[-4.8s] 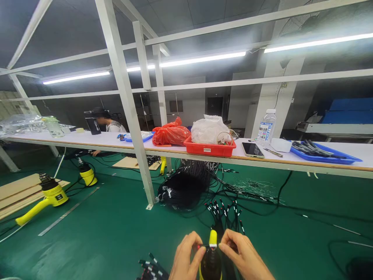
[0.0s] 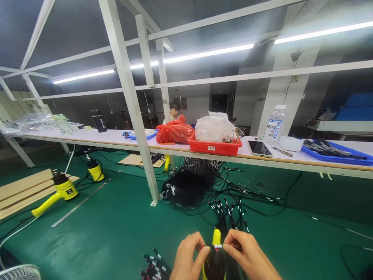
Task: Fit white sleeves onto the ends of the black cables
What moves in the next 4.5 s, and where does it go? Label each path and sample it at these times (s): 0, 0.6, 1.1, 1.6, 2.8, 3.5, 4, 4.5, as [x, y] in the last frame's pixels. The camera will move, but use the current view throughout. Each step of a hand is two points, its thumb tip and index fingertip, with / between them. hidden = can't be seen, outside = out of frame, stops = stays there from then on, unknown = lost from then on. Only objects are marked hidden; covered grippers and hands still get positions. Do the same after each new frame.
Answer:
yellow and black heat gun: [215, 263] [215, 263] [215, 263] [215, 263] [215, 263] [215, 263] [210, 261] [207, 260]
black cable with white sleeve: [218, 247] [217, 247] [216, 245] [216, 246] [218, 246] [247, 226] stops
right hand: [225, 243]/[228, 254] [226, 244]/[229, 254] [226, 241]/[230, 256] [226, 239]/[231, 260] [226, 240]/[232, 260] [248, 237]/[247, 231] unknown

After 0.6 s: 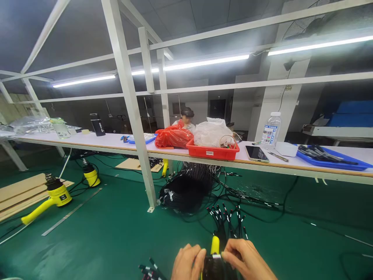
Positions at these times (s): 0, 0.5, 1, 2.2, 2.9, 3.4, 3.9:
yellow and black heat gun: [213, 267] [213, 267] [213, 267] [213, 267] [213, 267] [209, 268] [206, 269]
black cable with white sleeve: [216, 256] [215, 253] [215, 255] [217, 254] [246, 233] stops
right hand: [225, 251]/[228, 263] [225, 248]/[229, 265] [225, 246]/[230, 268] [224, 248]/[231, 268] [247, 244]/[246, 239] unknown

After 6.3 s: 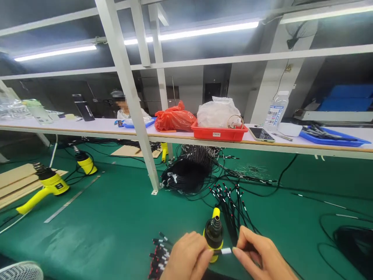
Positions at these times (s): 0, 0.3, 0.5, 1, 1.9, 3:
black cable with white sleeve: [226, 250] [222, 236] [222, 226] [218, 217] stops
left hand: [213, 252]/[213, 258] [207, 234]/[207, 234] [207, 226]/[206, 222] [207, 215]/[206, 227] [208, 216]/[208, 223] [206, 217]/[206, 220]
right hand: [231, 247]/[245, 260] [226, 233]/[239, 240] [226, 222]/[236, 229] [223, 215]/[232, 221] [225, 216]/[228, 223] [225, 216]/[230, 226]

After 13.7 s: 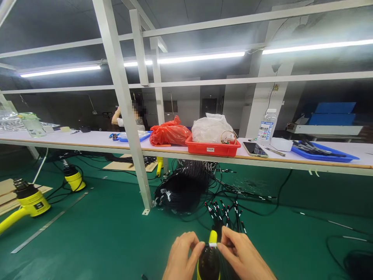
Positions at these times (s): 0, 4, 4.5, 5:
black cable with white sleeve: hidden [215, 266] [213, 250] [212, 246]
left hand: [200, 243]/[199, 252] [205, 267]/[207, 270] [199, 246]/[195, 262] [199, 241]/[196, 257]

